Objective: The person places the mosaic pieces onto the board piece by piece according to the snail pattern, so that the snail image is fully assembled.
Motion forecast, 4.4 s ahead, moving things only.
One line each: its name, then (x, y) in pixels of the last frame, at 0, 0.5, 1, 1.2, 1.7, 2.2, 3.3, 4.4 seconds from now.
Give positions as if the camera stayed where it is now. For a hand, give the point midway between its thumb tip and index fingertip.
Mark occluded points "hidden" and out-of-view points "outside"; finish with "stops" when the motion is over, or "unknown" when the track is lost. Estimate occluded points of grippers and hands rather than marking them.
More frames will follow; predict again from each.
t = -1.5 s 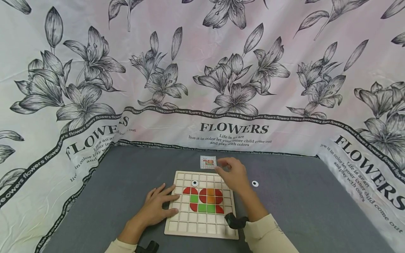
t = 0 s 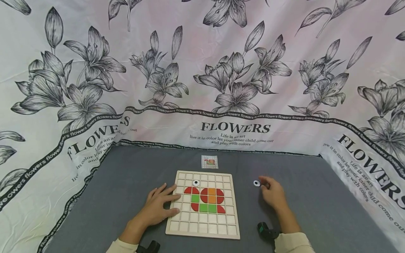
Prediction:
round white eye piece with black dot: (256, 183) (254, 184) (253, 186) (252, 182) (239, 173) (213, 167) (188, 180) (187, 183)
right hand: (264, 181) (260, 183) (255, 185) (254, 182) (242, 173) (216, 167) (190, 180) (193, 178)

